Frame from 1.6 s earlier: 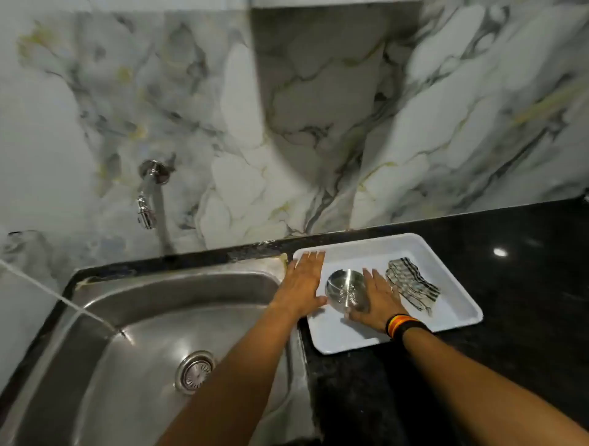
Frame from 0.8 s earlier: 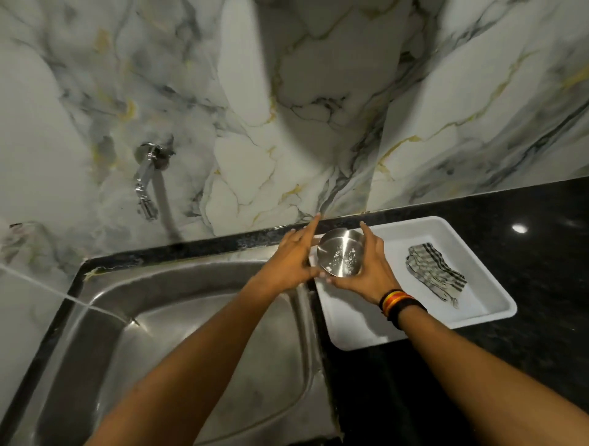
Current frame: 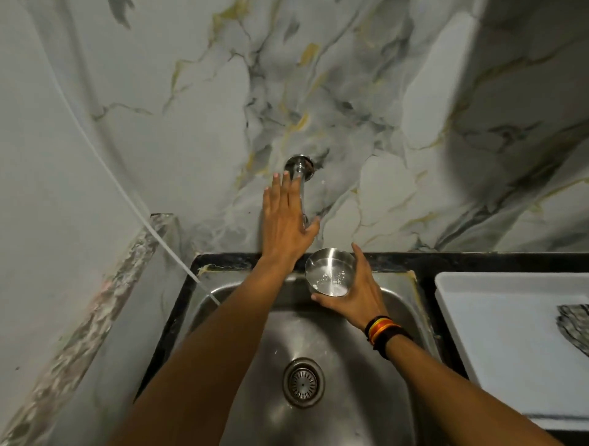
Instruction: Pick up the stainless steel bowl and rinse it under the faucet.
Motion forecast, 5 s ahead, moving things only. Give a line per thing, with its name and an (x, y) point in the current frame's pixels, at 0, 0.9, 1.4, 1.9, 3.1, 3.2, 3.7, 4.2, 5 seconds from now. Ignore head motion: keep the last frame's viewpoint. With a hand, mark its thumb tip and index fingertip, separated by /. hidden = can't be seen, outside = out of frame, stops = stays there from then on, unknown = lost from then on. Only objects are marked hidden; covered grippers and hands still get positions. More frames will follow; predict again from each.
small stainless steel bowl: (330, 272) (308, 269) (305, 279) (321, 286) (377, 353) (375, 359) (353, 353) (356, 356) (373, 328)
left hand: (320, 215)/(293, 172) (312, 212)/(290, 171) (317, 217)/(291, 178) (317, 218)/(295, 179) (325, 221)/(317, 178) (326, 221)/(317, 179) (328, 224)/(319, 180) (330, 227)/(320, 182) (347, 231)/(326, 190)
right hand: (310, 299)/(352, 243) (287, 296)/(327, 238) (285, 306)/(318, 243) (303, 313)/(340, 255) (359, 383)/(388, 309) (358, 389)/(389, 313) (341, 325)/(358, 324) (351, 326)/(354, 354) (372, 322)/(381, 326)

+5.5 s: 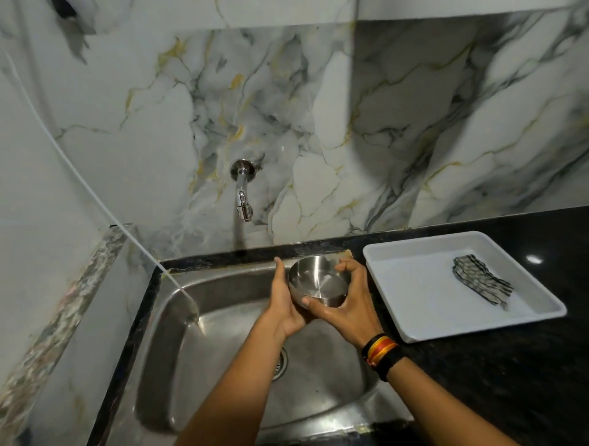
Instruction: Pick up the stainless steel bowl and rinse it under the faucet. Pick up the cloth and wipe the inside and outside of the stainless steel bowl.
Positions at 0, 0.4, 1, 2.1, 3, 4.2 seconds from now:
small stainless steel bowl: (318, 281) (340, 293) (362, 287) (266, 292) (261, 293) (261, 287)
black and white checkered cloth: (481, 280) (481, 280) (464, 272) (399, 263) (261, 281) (279, 281)
left hand: (279, 255)/(327, 275) (306, 268)/(340, 276) (328, 270)/(356, 272) (287, 286)/(265, 279) (238, 267)/(280, 273) (241, 261)/(280, 264)
right hand: (305, 304)/(334, 268) (385, 270)/(396, 255) (475, 281)/(475, 264) (400, 260)/(401, 258) (273, 285)/(258, 276) (276, 279)/(260, 274)

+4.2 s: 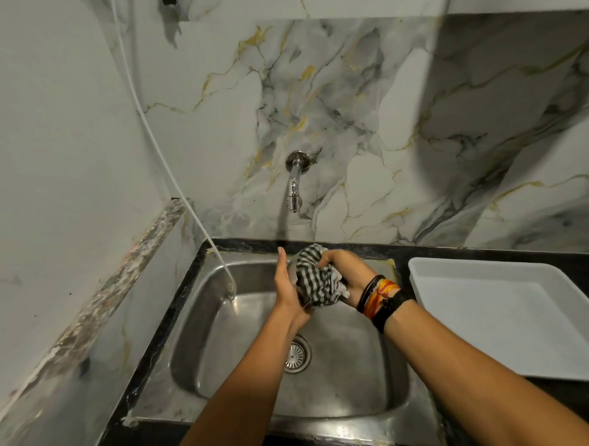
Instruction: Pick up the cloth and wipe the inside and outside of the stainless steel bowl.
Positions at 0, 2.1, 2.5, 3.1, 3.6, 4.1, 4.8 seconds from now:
small stainless steel bowl: (299, 279) (297, 264) (309, 269) (308, 274) (307, 280) (315, 298) (295, 267)
black and white checkered cloth: (318, 277) (324, 269) (355, 275) (344, 259) (335, 256) (292, 264) (333, 282)
left hand: (284, 250)/(321, 260) (276, 253)/(307, 257) (283, 247)/(310, 249) (286, 255)/(316, 257) (273, 257)/(313, 266) (264, 259)/(316, 266) (258, 260)/(288, 254)
right hand: (317, 273)/(302, 265) (344, 289)/(328, 258) (361, 265)/(351, 262) (351, 247)/(346, 247) (342, 247)/(338, 253) (298, 252)/(292, 256) (338, 276)/(333, 270)

